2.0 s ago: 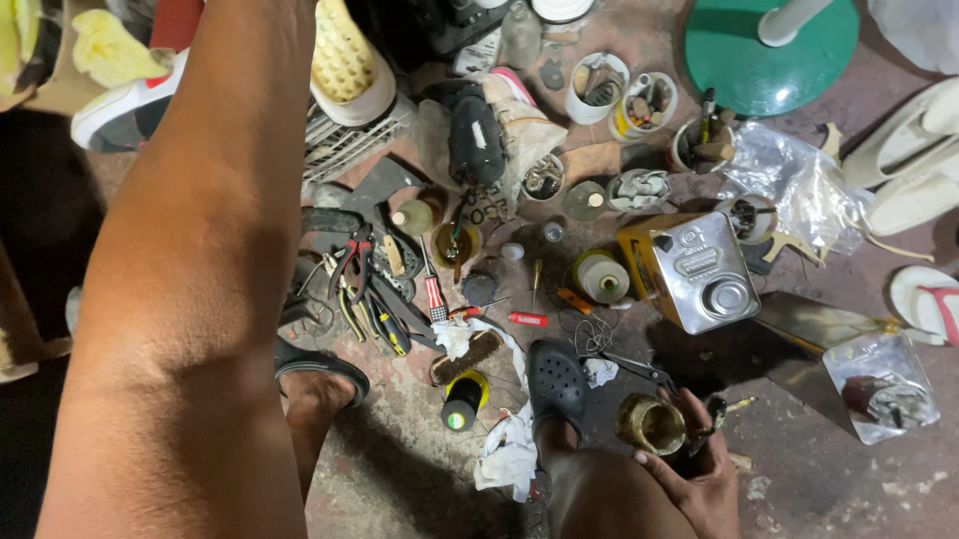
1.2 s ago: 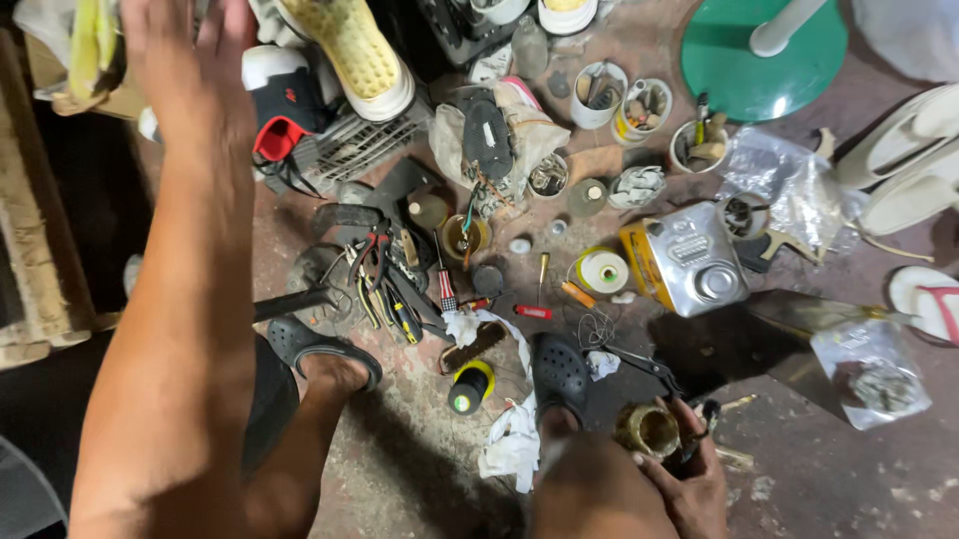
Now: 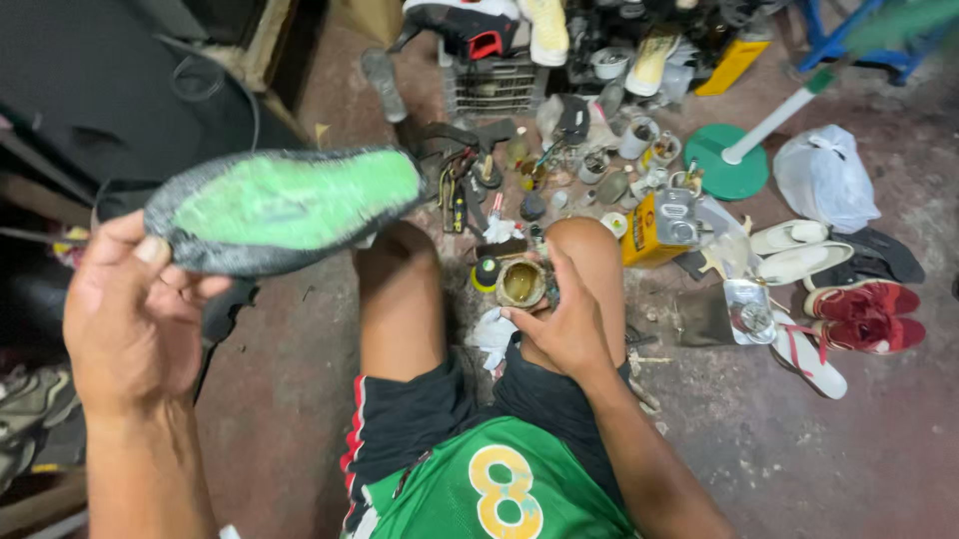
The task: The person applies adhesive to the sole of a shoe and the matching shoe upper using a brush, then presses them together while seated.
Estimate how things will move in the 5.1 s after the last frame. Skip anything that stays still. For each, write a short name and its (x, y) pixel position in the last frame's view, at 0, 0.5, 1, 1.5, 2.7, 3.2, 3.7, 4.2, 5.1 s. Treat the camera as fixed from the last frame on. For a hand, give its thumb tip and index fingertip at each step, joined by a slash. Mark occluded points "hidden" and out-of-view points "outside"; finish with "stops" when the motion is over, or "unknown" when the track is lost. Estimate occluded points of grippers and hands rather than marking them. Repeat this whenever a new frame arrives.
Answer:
black knit shoe upper with green underside and white laces: (282, 210) (365, 294) (521, 294) (484, 332) (491, 311) (470, 271) (397, 266) (431, 266) (428, 268)
small open glue jar: (523, 283) (534, 271) hidden hidden (544, 306) stops
glue-crusted toothbrush: (547, 269) (568, 253) (664, 221) (609, 231) (552, 202) (663, 281) (624, 300) (609, 298) (584, 294)
left hand: (150, 237)/(162, 218) (274, 400)/(258, 367) (412, 394)/(410, 365) (473, 339)/(445, 265) (473, 343)/(469, 306) (410, 267)/(423, 242) (355, 260)/(347, 229) (410, 272)/(418, 250) (401, 272)/(405, 248)
right hand: (504, 312)/(545, 237) (527, 294)/(570, 220) (631, 240)/(607, 186) (528, 305)/(546, 203) (532, 260)/(517, 197) (650, 306)/(649, 295) (645, 324)/(644, 299) (566, 294)/(576, 292) (605, 290)/(599, 293)

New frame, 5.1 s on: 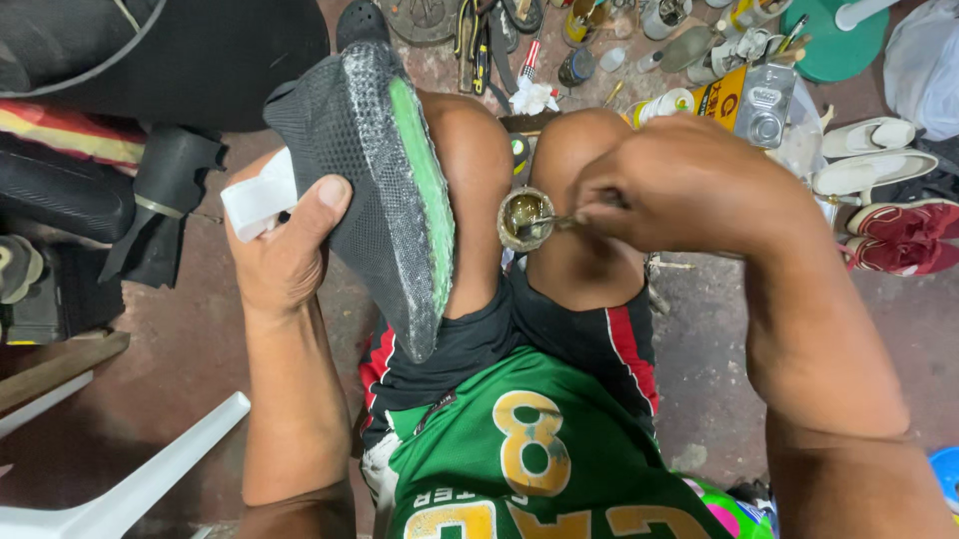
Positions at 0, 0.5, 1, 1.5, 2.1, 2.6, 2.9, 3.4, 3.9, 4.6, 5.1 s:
black knit shoe upper with green underside and white laces: (372, 187) (424, 221) (459, 283) (458, 271) (457, 268) (456, 263) (455, 258) (460, 256) (461, 257) (472, 244) (352, 209)
glue-crusted toothbrush: (569, 220) (689, 240) (621, 228) (607, 274) (596, 227) (580, 235) (570, 244) (600, 234) (572, 238) (583, 226) (619, 236)
left hand: (334, 193)/(339, 160) (390, 208)/(400, 167) (439, 258)/(467, 237) (434, 241)/(461, 212) (450, 254)/(444, 245) (448, 247)/(431, 246) (434, 223)/(442, 225) (427, 218)/(449, 198) (449, 227)/(407, 250) (410, 182)/(435, 152) (268, 183)/(265, 134)
right hand: (595, 215)/(588, 218) (743, 287)/(715, 246) (639, 242)/(640, 206) (627, 283)/(613, 252) (631, 235)/(625, 198) (618, 242)/(603, 208) (606, 249)/(592, 218) (628, 239)/(612, 209) (616, 245)/(597, 212) (608, 241)/(599, 207) (652, 242)/(629, 218)

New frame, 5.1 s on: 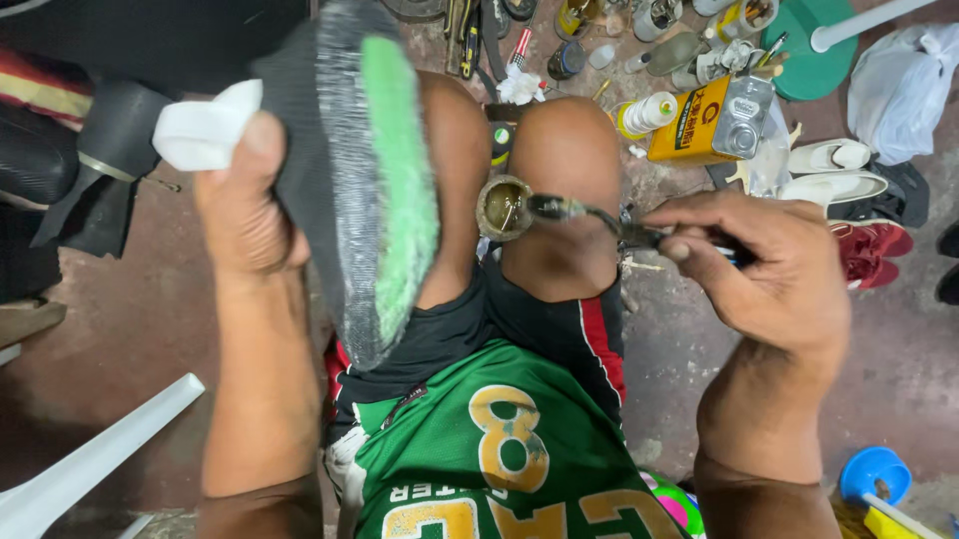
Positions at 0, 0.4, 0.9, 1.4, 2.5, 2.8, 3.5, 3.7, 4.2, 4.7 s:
black knit shoe upper with green underside and white laces: (357, 172) (339, 127) (372, 71) (427, 56) (419, 62) (428, 64) (425, 63) (421, 55) (414, 52) (409, 57)
glue-crusted toothbrush: (629, 229) (638, 234) (647, 239) (574, 248) (567, 206) (563, 179) (539, 177) (536, 177) (536, 186) (539, 197)
left hand: (272, 132)/(271, 80) (314, 114)/(273, 70) outside outside (404, 16)/(390, 52) (434, 38)/(401, 59) outside/(374, 32) outside outside outside
right hand: (662, 238)/(641, 212) (528, 229)/(539, 216) (697, 252)/(664, 236) (606, 292)/(598, 258) (586, 242)/(583, 201) (588, 213)/(586, 171) (561, 212)/(558, 166) (557, 213)/(553, 165) (557, 219)/(552, 174) (560, 233)/(554, 192)

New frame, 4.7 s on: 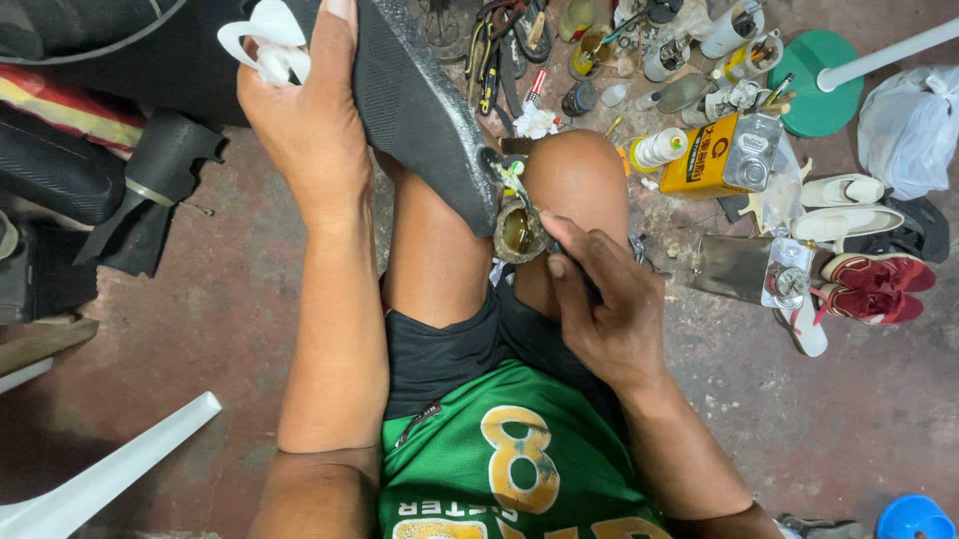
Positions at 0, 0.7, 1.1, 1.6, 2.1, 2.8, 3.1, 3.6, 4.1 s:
black knit shoe upper with green underside and white laces: (412, 97) (432, 149) (313, 110) (323, 170) (406, 113) (497, 110) (491, 113) (473, 118) (482, 119)
glue-crusted toothbrush: (536, 222) (515, 204) (620, 235) (642, 265) (662, 292) (586, 279) (596, 235) (621, 225) (593, 231)
left hand: (331, 7)/(333, 12) (344, 57)/(376, 39) (190, 66)/(226, 41) (225, 103)/(211, 100) (320, 3)/(314, 2) outside outside outside outside
right hand: (558, 255)/(550, 217) (541, 234)/(530, 196) (649, 248)/(643, 220) (533, 233)/(543, 234) (671, 306)/(663, 272) (604, 294)/(595, 270) (617, 257)/(615, 231) (634, 243)/(638, 215) (604, 246)/(606, 222)

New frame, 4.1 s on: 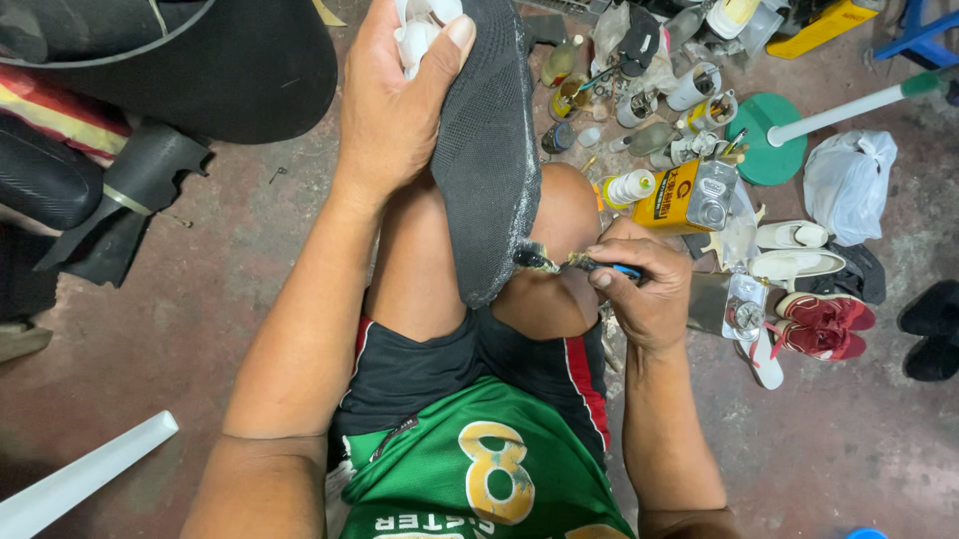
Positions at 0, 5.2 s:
glue-crusted toothbrush: (580, 264) (633, 243)
right hand: (590, 279)/(593, 256) (645, 274)/(640, 256)

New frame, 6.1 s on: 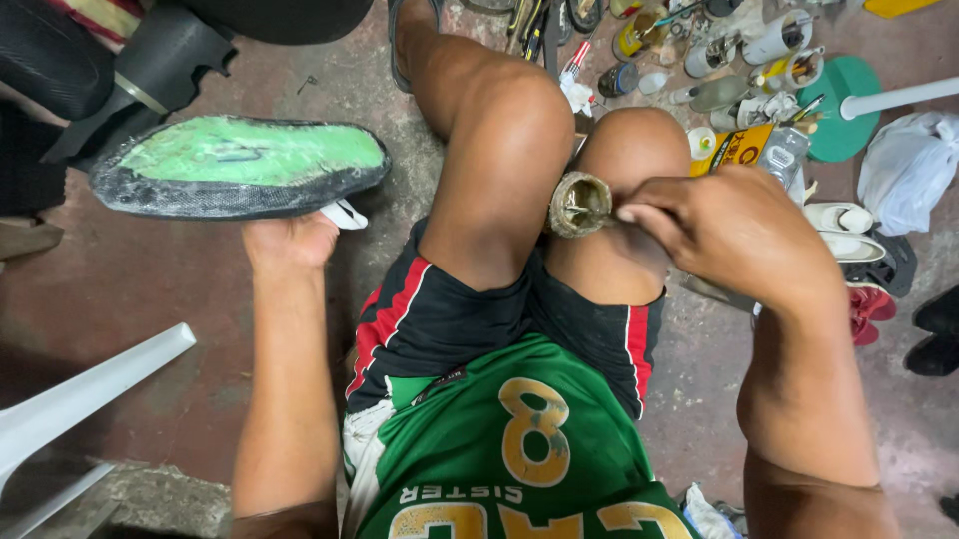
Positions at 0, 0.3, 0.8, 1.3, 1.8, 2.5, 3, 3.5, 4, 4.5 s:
black knit shoe upper with green underside and white laces: (240, 169) (217, 138) (246, 63) (438, 60) (501, 72) (549, 94) (557, 99) (549, 79) (520, 54) (528, 63)
glue-crusted toothbrush: (611, 216) (647, 220) (634, 225) (663, 275) (704, 279) (673, 256) (662, 226) (700, 178) (658, 215) (651, 196)
left hand: (243, 159)/(274, 135) (189, 150)/(221, 81) (327, 140)/(323, 84) (382, 116)/(395, 87) (450, 129)/(450, 104) (502, 123)/(524, 101) (520, 156)/(517, 157) (514, 144)/(521, 142) (482, 114)/(498, 115) (495, 123)/(507, 135)
right hand: (633, 214)/(641, 208) (682, 226)/(681, 219) (659, 228)/(659, 224) (706, 286)/(681, 283) (752, 297)/(713, 283) (706, 293)/(701, 263) (687, 264)/(689, 229) (724, 238)/(730, 201) (682, 249)/(686, 212) (665, 225)/(676, 187)

